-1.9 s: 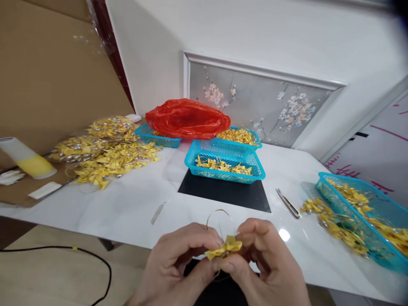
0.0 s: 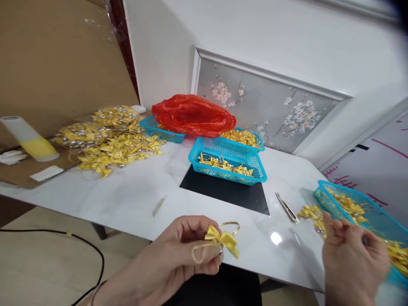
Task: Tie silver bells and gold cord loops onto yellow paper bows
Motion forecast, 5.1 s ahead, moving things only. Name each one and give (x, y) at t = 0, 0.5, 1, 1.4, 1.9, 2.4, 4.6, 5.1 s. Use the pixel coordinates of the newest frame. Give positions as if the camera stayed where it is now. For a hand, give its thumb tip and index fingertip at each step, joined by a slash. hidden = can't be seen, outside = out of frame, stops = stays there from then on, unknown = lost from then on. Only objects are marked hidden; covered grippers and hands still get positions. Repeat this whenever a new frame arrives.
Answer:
yellow bow with silver bell and gold loop: (222, 240) (219, 234) (220, 230) (216, 229) (229, 214) (224, 218) (199, 195) (190, 186)
needle with yellow thread: (331, 222) (327, 227) (323, 232) (244, 200) (242, 190) (246, 186) hidden hidden
left hand: (220, 247)/(219, 235) (218, 238)/(215, 227) (216, 236)/(217, 220) (212, 234)/(222, 213) (231, 215)/(229, 200) (218, 220)/(226, 206) (205, 201)/(209, 211) (192, 189)/(196, 195)

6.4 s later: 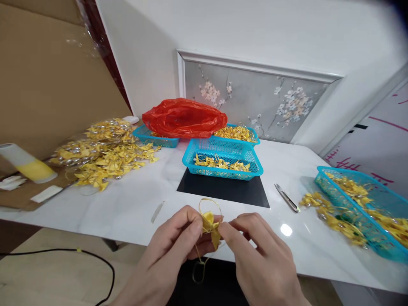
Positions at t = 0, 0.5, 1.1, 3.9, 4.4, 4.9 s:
yellow bow with silver bell and gold loop: (211, 226) (209, 226) (210, 214) (205, 203) (214, 214) (208, 215)
metal thread snips: (287, 198) (287, 198) (287, 198) (287, 198) (283, 193) (270, 215)
needle with yellow thread: (219, 225) (219, 226) (212, 225) (216, 217) (231, 231) (227, 229)
left hand: (203, 219)/(206, 242) (202, 221)/(207, 238) (209, 227)/(216, 238) (206, 202)/(200, 202) (216, 218)/(224, 203) (208, 218)/(217, 207)
right hand: (231, 229)/(218, 229) (230, 233)/(217, 232) (224, 232)/(208, 222) (301, 205)/(299, 203) (283, 194)/(287, 192) (272, 220)/(260, 216)

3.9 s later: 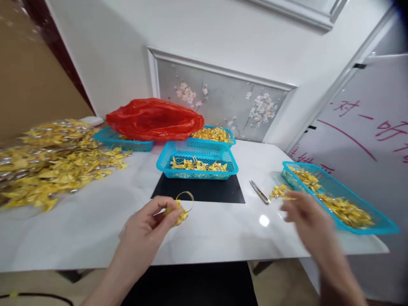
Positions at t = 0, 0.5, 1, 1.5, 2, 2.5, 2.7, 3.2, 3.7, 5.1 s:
yellow bow with silver bell and gold loop: (180, 212) (186, 224) (180, 226) (181, 233) (178, 233) (178, 232) (178, 232) (177, 228) (174, 243) (156, 263)
metal thread snips: (259, 192) (257, 192) (240, 215) (213, 224) (202, 230) (201, 228) (201, 228) (237, 195) (245, 198) (233, 227)
needle with yellow thread: (191, 226) (204, 239) (199, 237) (202, 246) (200, 248) (200, 251) (199, 250) (210, 260) (227, 267) hidden
left hand: (181, 211)/(174, 212) (189, 227)/(196, 211) (181, 228)/(188, 217) (189, 235)/(187, 216) (188, 239)/(189, 218) (188, 236)/(188, 218) (188, 237)/(188, 217) (183, 230)/(174, 196) (162, 237)/(183, 209) (159, 269)/(164, 249)
right hand: (270, 201)/(269, 199) (257, 193)/(260, 190) (243, 220)/(233, 218) (215, 227)/(208, 217) (206, 232)/(200, 222) (204, 232)/(197, 225) (204, 233)/(198, 224) (241, 203)/(235, 192) (246, 204)/(238, 197) (157, 253)/(166, 235)

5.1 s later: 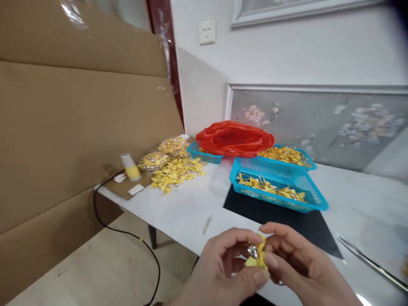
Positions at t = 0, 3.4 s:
right hand: (263, 248)/(257, 235) (339, 235)/(339, 251)

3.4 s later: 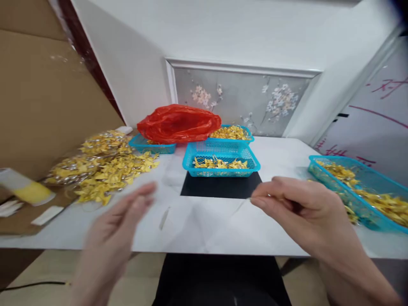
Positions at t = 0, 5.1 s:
needle with yellow thread: (246, 201) (315, 218)
right hand: (255, 196)/(256, 208) (327, 219)/(312, 216)

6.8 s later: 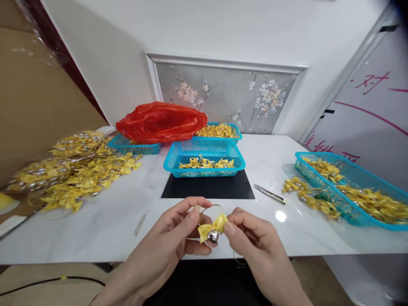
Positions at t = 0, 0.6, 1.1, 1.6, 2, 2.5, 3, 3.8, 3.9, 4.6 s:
yellow bow with silver bell and gold loop: (213, 229) (215, 227) (217, 221) (208, 238) (207, 240) (215, 228) (220, 223) (222, 231) (222, 232) (221, 235)
needle with yellow thread: (235, 254) (222, 242) (224, 238) (219, 244) (233, 262) (233, 258) (239, 255) (226, 258) (224, 259) (224, 264)
left hand: (205, 207)/(213, 208) (214, 220)/(212, 224) (216, 229)/(217, 221) (205, 219)/(203, 227) (203, 221)/(203, 228) (209, 223)/(209, 231) (200, 208)/(211, 224) (217, 220)/(209, 244) (218, 220)/(211, 245) (212, 226)/(207, 248)
right hand: (225, 222)/(222, 240) (223, 235)/(223, 255) (218, 235)/(218, 253) (218, 242)/(219, 260) (221, 224)/(216, 240) (226, 225)/(223, 242) (233, 220)/(229, 239) (225, 217)/(223, 232) (226, 217)/(222, 229) (221, 216)/(220, 233)

